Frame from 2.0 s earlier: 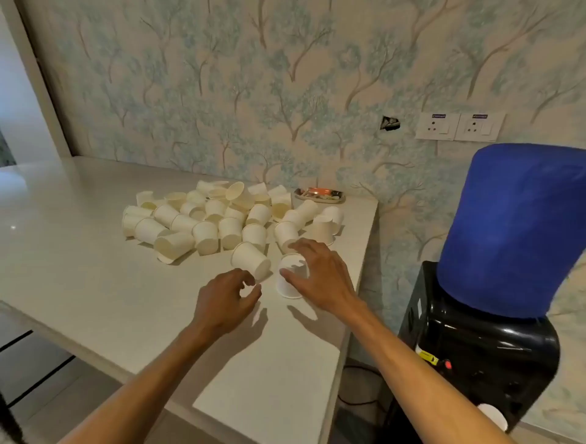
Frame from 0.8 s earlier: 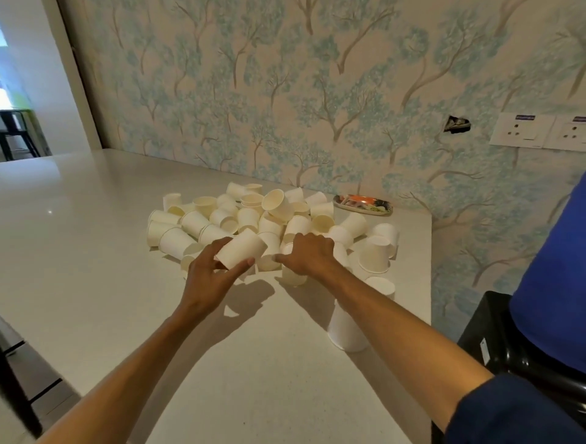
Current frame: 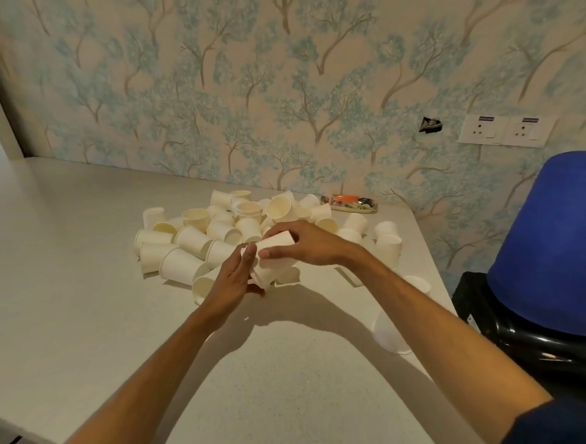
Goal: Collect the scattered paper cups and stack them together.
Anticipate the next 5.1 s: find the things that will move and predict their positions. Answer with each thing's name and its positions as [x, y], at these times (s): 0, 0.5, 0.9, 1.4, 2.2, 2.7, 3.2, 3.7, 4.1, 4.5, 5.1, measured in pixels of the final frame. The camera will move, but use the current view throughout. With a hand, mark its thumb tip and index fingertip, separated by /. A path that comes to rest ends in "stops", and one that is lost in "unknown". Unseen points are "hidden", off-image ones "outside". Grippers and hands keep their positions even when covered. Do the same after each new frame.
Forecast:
first stack of paper cups: [267, 261] [244, 258] [241, 255] [231, 254] [210, 247] [176, 256] [171, 244] [151, 237] [148, 241] [161, 240] [153, 241]
white paper cup: hidden [290, 250] [278, 237] hidden hidden hidden hidden hidden hidden hidden hidden
white paper cup: [287, 275] [287, 275] [287, 275] [259, 272] hidden hidden hidden hidden hidden hidden hidden
white paper cup: [206, 287] [206, 287] [206, 287] [206, 287] [206, 287] [236, 267] [188, 238] hidden hidden hidden hidden
white paper cup: [182, 266] [182, 266] [182, 266] [182, 266] hidden hidden hidden [181, 258] [186, 230] hidden hidden
white paper cup: hidden hidden hidden hidden hidden hidden hidden hidden [199, 258] [204, 263] [159, 231]
left hand: [253, 242]/[263, 240] [231, 247]/[238, 247] [228, 242]/[235, 239] [208, 244]/[214, 242] [184, 232]/[195, 232] [151, 244]/[161, 243] [153, 234]/[163, 234] [124, 228]/[138, 232] [136, 229]/[151, 230] [133, 230]/[150, 232] [136, 231]/[146, 228]
right hand: [260, 246]/[261, 243] [278, 265]/[302, 247] [282, 232]/[289, 226] [244, 285]/[262, 259] [236, 230]/[234, 226] [218, 280]/[236, 245] [196, 226]/[205, 210] [176, 270]/[193, 245] [186, 227]/[203, 214] [200, 273]/[214, 245] [165, 224]/[181, 207]

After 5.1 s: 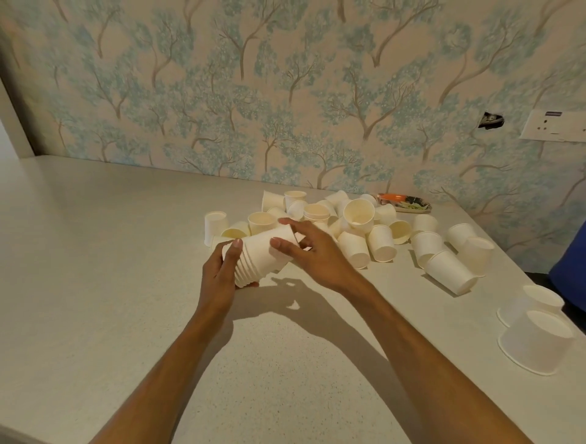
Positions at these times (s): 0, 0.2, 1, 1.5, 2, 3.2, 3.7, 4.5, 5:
first stack of paper cups: [259, 255] [241, 242] [213, 241] [218, 241] [214, 246] [213, 245] [215, 244] [264, 254] [286, 238]
white paper cup: hidden [271, 256] [271, 256] [264, 248] [257, 225] hidden hidden hidden hidden
left hand: [234, 243]/[238, 238] [210, 235]/[217, 237] [184, 234]/[192, 235] [187, 234]/[194, 237] [187, 236]/[195, 240] [182, 237]/[193, 242] [184, 238]/[196, 242] [231, 243]/[243, 248] [255, 231]/[262, 234]
right hand: [276, 236]/[280, 215] [283, 221]/[271, 216] [268, 224]/[285, 215] [264, 257]/[274, 237] [261, 225]/[274, 209] [233, 224]/[233, 208] [284, 255]/[301, 230] [322, 209]/[335, 189] [346, 219]/[361, 212]

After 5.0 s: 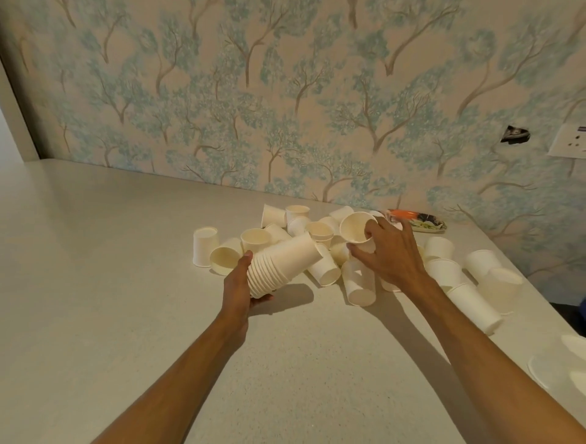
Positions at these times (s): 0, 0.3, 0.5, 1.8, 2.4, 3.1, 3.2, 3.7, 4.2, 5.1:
first stack of paper cups: [282, 264] [286, 271] [282, 270] [281, 265] [271, 258] [248, 251] [246, 251] [241, 250] [198, 240] [196, 238]
white paper cup: [359, 231] [343, 243] [315, 257] hidden hidden hidden hidden hidden hidden hidden
white paper cup: hidden hidden hidden [375, 240] [340, 234] hidden hidden hidden hidden hidden
white paper cup: hidden hidden hidden hidden hidden [275, 264] [273, 265] [304, 215] hidden hidden
white paper cup: [225, 257] [225, 257] [225, 257] [225, 257] [225, 257] [225, 257] [225, 257] [225, 257] [225, 257] [224, 276]
left hand: [247, 255]/[256, 257] [249, 258]/[258, 261] [252, 257]/[263, 260] [243, 259]/[258, 263] [234, 258]/[246, 260] [212, 254]/[221, 256] [210, 253]/[218, 255] [204, 252]/[215, 254] [166, 248]/[183, 251] [163, 247]/[179, 249]
right hand: [350, 244]/[368, 236] [350, 268]/[341, 224] [314, 278]/[302, 239] [331, 230]/[320, 233] [355, 227]/[356, 219] [284, 281]/[271, 250] [285, 278]/[271, 251] [311, 211]/[327, 202] [248, 230]/[252, 216] [212, 284]/[228, 256]

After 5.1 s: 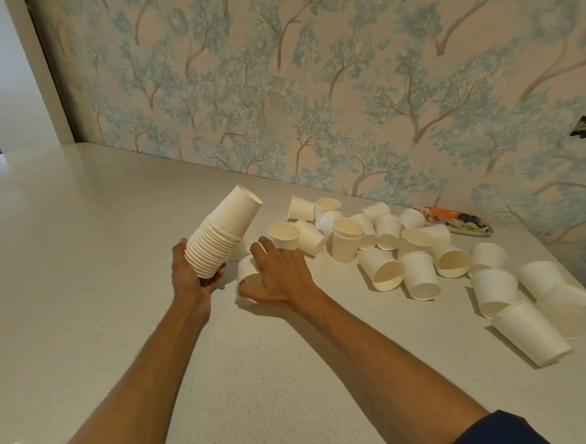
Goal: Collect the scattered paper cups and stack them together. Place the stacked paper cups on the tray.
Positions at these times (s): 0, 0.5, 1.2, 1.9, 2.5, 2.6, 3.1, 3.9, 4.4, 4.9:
first stack of paper cups: [223, 232] [225, 232] [229, 235] [237, 236] [300, 239] [313, 245] [446, 244] outside outside [521, 194]
white paper cup: [251, 275] [239, 287] [248, 213] hidden hidden hidden hidden hidden hidden hidden
white paper cup: [284, 236] [284, 236] [292, 233] [300, 229] [334, 213] [347, 220] hidden hidden hidden hidden
left hand: [189, 240]/[205, 242] [192, 240]/[207, 243] [197, 240]/[211, 243] [200, 240]/[215, 244] [261, 241]/[280, 249] [277, 247]/[295, 253] [420, 272]/[448, 272] outside [516, 338]/[498, 332] [482, 315]/[468, 311]
right hand: [238, 282]/[255, 253] [228, 265]/[244, 260] [258, 209]/[260, 192] [287, 239]/[314, 208] [312, 231]/[340, 197] [321, 239]/[355, 204] [445, 309]/[486, 237] outside outside [531, 233]/[547, 209]

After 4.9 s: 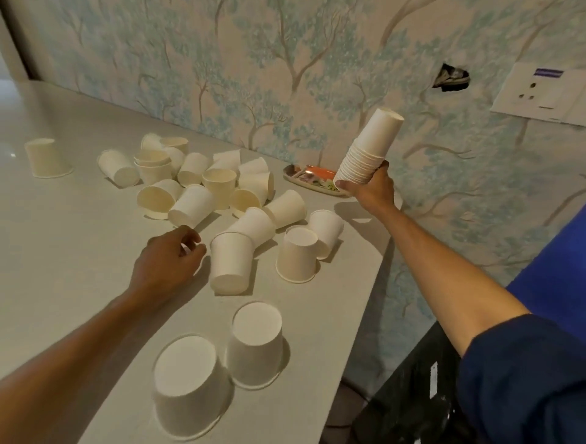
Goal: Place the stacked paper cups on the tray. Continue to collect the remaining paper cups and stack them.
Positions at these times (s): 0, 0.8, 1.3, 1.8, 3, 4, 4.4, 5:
first stack of paper cups: [368, 149] [331, 151] [334, 158] stops
second stack of paper cups: [231, 263] [231, 263] [231, 263] [231, 266] [141, 208] [137, 191] [129, 191] [135, 188]
white paper cup: hidden hidden hidden [224, 197] [186, 181] hidden hidden hidden
white paper cup: [191, 207] [191, 207] [191, 207] [191, 207] [191, 207] [188, 197] [144, 174] hidden
left hand: [202, 243]/[200, 240] [206, 238]/[207, 240] [194, 240]/[200, 240] [170, 255]/[183, 252] [93, 189]/[127, 198] [97, 163]/[124, 180] [99, 165]/[112, 176] [93, 166]/[109, 174]
right hand: [336, 183]/[370, 163] [318, 176]/[346, 168] [331, 139]/[350, 133] [194, 256]/[235, 228] [175, 192]/[202, 156] [160, 201]/[192, 188] [133, 150]/[144, 153] [135, 171]/[163, 176]

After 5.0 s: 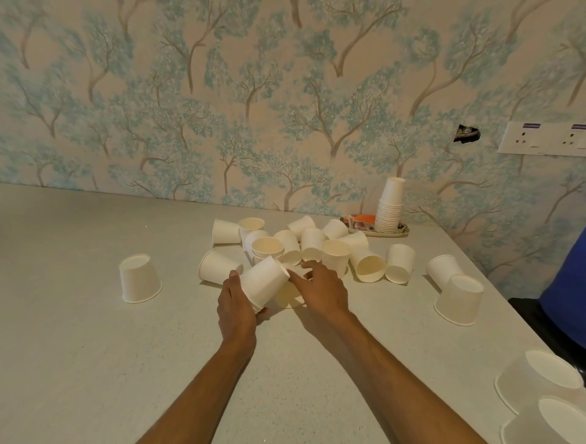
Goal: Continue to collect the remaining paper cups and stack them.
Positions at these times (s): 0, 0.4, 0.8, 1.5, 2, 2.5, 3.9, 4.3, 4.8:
second stack of paper cups: [263, 282] [258, 281] [260, 283] [265, 280] [262, 287] [275, 284] [271, 282] stops
white paper cup: [291, 291] [304, 275] [270, 271] hidden hidden hidden hidden hidden hidden
white paper cup: [335, 256] [335, 256] [335, 256] [321, 258] [286, 263] hidden hidden hidden hidden
white paper cup: [399, 264] [399, 264] [399, 264] [399, 264] [399, 264] [399, 264] hidden [374, 255] [376, 251]
left hand: [235, 273]/[234, 276] [229, 274]/[230, 278] [234, 272]/[237, 272] [234, 272]/[235, 275] [240, 270]/[241, 274] [243, 272]/[248, 274] stops
right hand: [289, 266]/[299, 263] [294, 265]/[308, 247] [268, 260]/[283, 258] [310, 257]/[331, 253] [280, 281]/[275, 252] [344, 245]/[363, 231] [348, 244]/[367, 232] [363, 260]/[394, 245] [360, 255]/[385, 242]

